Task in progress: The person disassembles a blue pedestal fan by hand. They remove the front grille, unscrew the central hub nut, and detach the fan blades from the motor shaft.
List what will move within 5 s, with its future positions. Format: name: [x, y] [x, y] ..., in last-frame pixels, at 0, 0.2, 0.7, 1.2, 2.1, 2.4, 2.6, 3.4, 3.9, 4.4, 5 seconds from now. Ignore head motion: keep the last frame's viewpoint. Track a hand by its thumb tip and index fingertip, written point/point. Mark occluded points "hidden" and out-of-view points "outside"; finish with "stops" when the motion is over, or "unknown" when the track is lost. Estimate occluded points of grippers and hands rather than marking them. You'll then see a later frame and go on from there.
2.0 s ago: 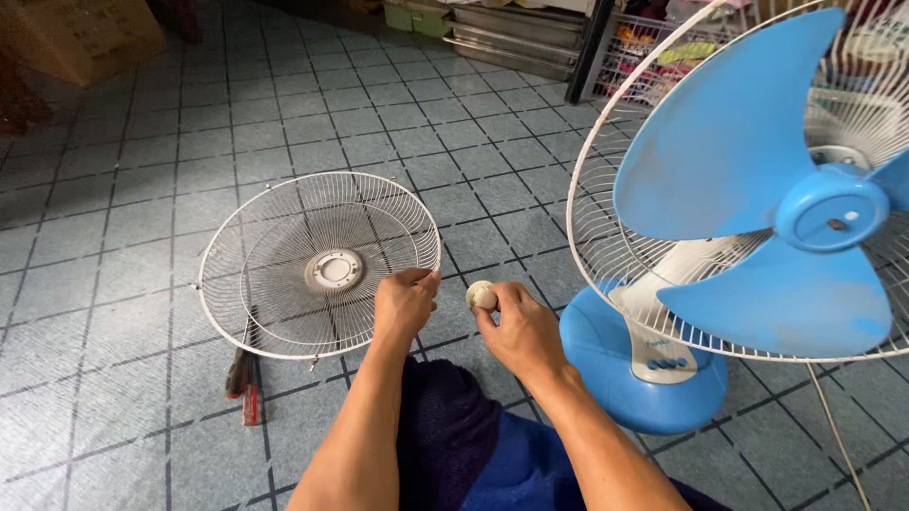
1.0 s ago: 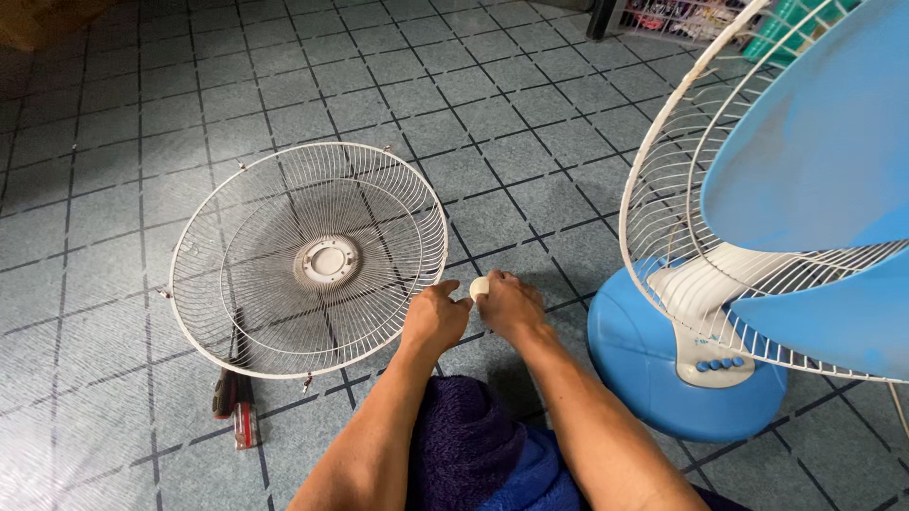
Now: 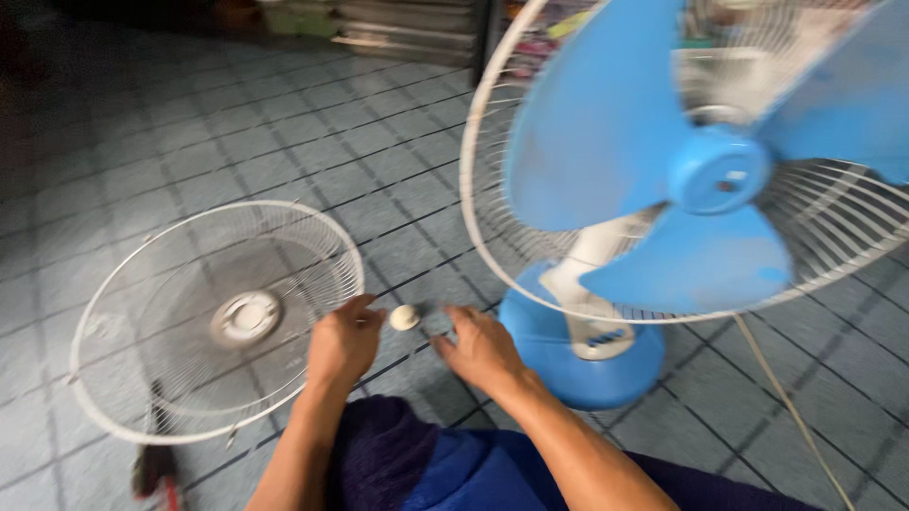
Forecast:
blue three-blade fan propeller: [719, 170] [719, 170] [719, 170] [719, 170] [719, 170] [665, 178] stops
blue and white fan body with rear grille: [653, 220] [653, 220] [653, 220] [653, 220] [653, 220] [653, 220] [653, 220] [668, 187] [660, 187] [667, 189] [664, 194]
left hand: [381, 311]/[370, 296] [408, 296]/[397, 282] [569, 304]/[556, 282] [676, 262]/[656, 243] [654, 229]/[626, 206] [650, 194]/[648, 199] [650, 196]/[638, 191] [691, 195]/[661, 170] [687, 197]/[664, 180] [700, 200]/[671, 164] [692, 204]/[671, 174]
right hand: [434, 339]/[446, 305] [476, 352]/[487, 315] [597, 326]/[623, 286] [688, 285]/[729, 242] [736, 213]/[802, 172] [733, 193]/[791, 145] [738, 188]/[786, 141] [726, 201]/[753, 160] [722, 200]/[741, 162] [721, 202]/[744, 168] [717, 204]/[742, 180]

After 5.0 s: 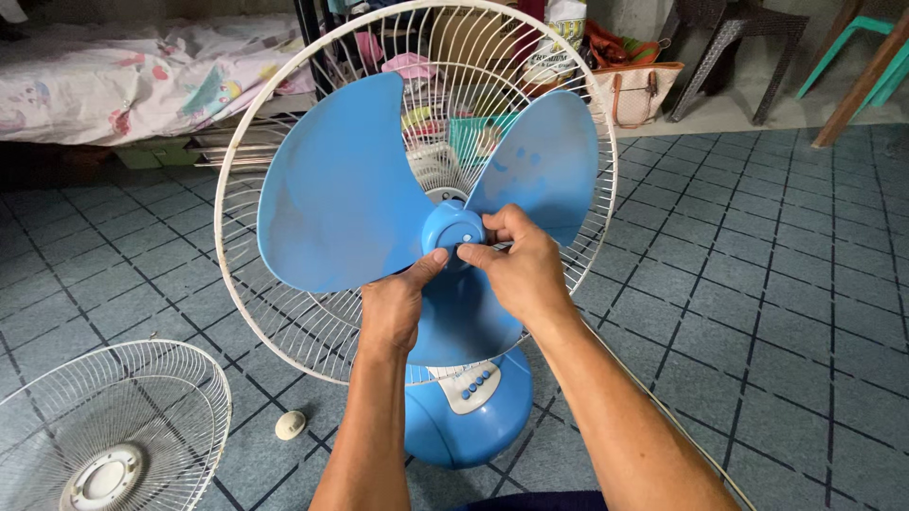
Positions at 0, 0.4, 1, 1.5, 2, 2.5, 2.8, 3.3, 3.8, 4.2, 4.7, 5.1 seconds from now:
blue three-blade fan propeller: [454, 234] [455, 235] [450, 228] [452, 238] [454, 244] [454, 248] [454, 253] [456, 249] [452, 252] stops
blue and white fan body with rear grille: [445, 246] [445, 247] [435, 238] [433, 247] [433, 253] [430, 261] [430, 260] [428, 259] [433, 260] [430, 258] [440, 256] [438, 257]
left hand: [444, 253]/[426, 233] [444, 255]/[425, 237] [448, 256]/[428, 240] [450, 263]/[432, 241] [445, 272]/[433, 238] [442, 278]/[434, 249] [442, 280]/[430, 239] [440, 280]/[431, 245] [437, 282]/[431, 249] [435, 280]/[431, 239] [411, 272]/[416, 242] [431, 277]/[424, 241]
right hand: [463, 249]/[478, 227] [463, 252]/[480, 234] [461, 248]/[476, 205] [467, 265]/[452, 195] [458, 273]/[456, 196] [457, 276]/[464, 206] [456, 275]/[469, 214] [463, 269]/[465, 211] [458, 267]/[459, 202] [453, 263]/[455, 208] [457, 267]/[457, 205] [457, 274]/[468, 228]

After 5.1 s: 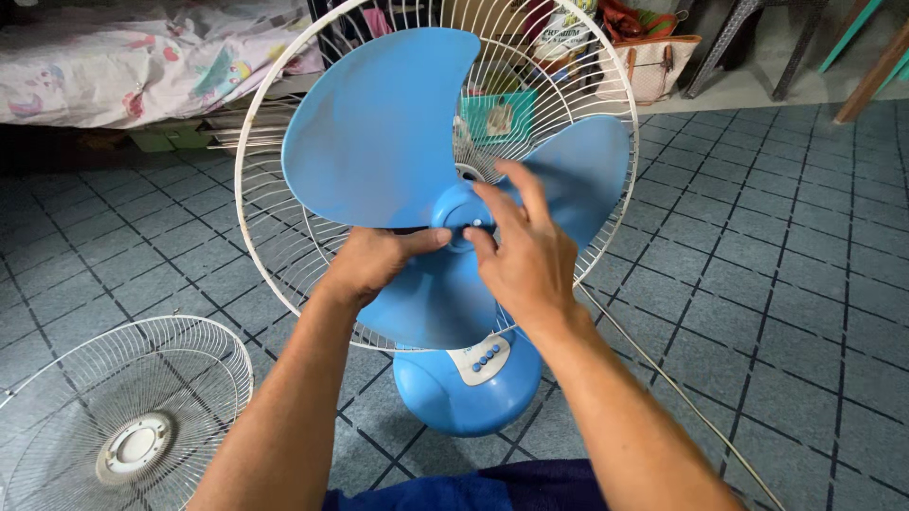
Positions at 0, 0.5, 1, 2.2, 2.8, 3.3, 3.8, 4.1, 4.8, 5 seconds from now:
left hand: [446, 243]/[439, 208] [421, 245]/[425, 232] [435, 211]/[428, 174] [406, 207]/[413, 194] [415, 192]/[425, 192] [392, 166]/[424, 170] [384, 171]/[407, 168] [401, 187]/[417, 182] [443, 201]/[463, 205] [438, 200]/[458, 202]
right hand: [471, 239]/[482, 194] [481, 216]/[479, 241] [447, 243]/[501, 168] [446, 238]/[473, 166] [447, 240]/[476, 167] [446, 236]/[467, 157] [447, 245]/[468, 171] [449, 250]/[466, 173] [485, 225]/[471, 224] [475, 228]/[469, 230]

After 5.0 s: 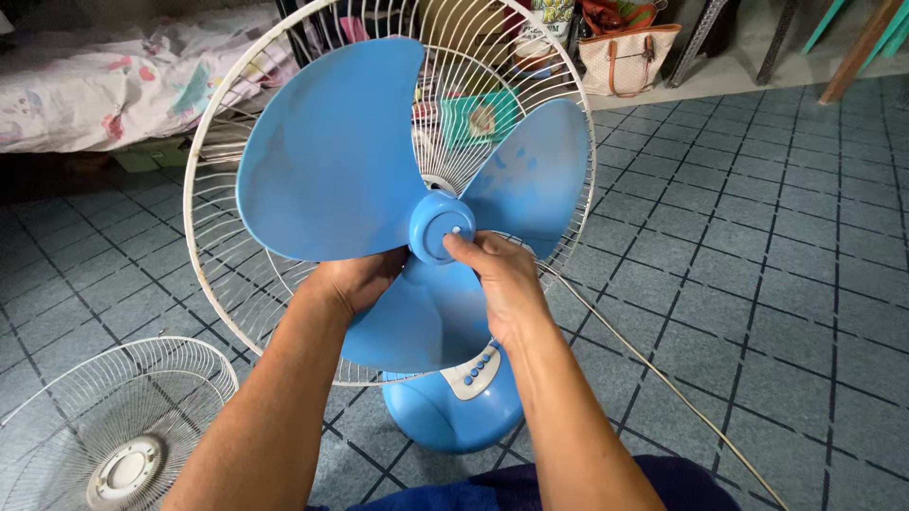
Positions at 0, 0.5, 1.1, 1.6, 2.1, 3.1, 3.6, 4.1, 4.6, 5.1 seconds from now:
blue three-blade fan propeller: [442, 229] [448, 231] [438, 238] [442, 233] [426, 291] [436, 259] [416, 279] [389, 278] [212, 303] outside
left hand: [411, 213]/[433, 213] [414, 222]/[423, 224] [364, 257]/[364, 240] [438, 207]/[450, 175] [333, 140]/[392, 123] [375, 289]/[381, 279] [353, 310]/[365, 298] [319, 300]/[335, 291] [115, 350]/[140, 328] outside
right hand: [449, 240]/[445, 240] [454, 237]/[450, 246] [457, 237]/[450, 260] [444, 242]/[434, 257] [426, 311]/[427, 302] [443, 273]/[437, 279] [425, 295]/[422, 281] [402, 295]/[407, 277] [238, 329]/[250, 291] [15, 424]/[28, 376]

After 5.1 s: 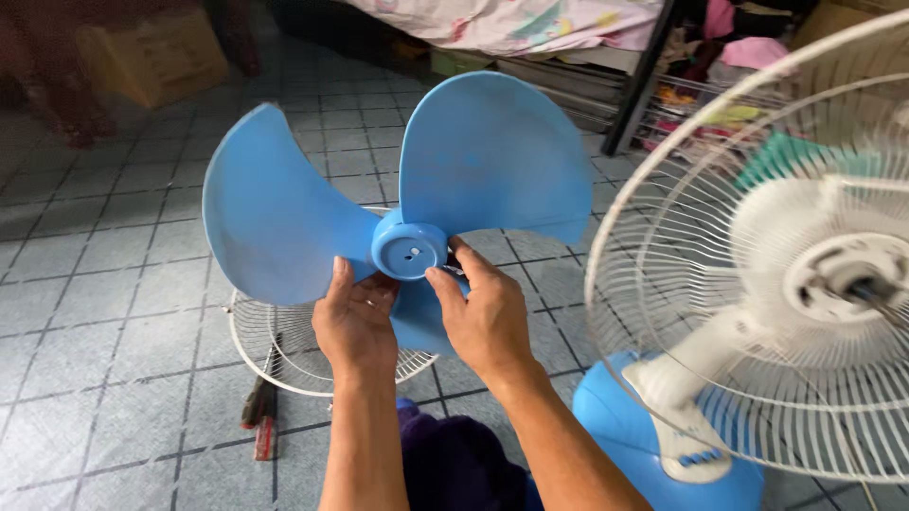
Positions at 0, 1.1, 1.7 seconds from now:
blue three-blade fan propeller: [409, 246] [350, 262] [363, 288]
left hand: [339, 259]/[360, 247] [332, 273]/[339, 281] [362, 286]/[350, 302]
right hand: [433, 272]/[448, 238] [370, 268]/[377, 260] [371, 297]/[380, 288]

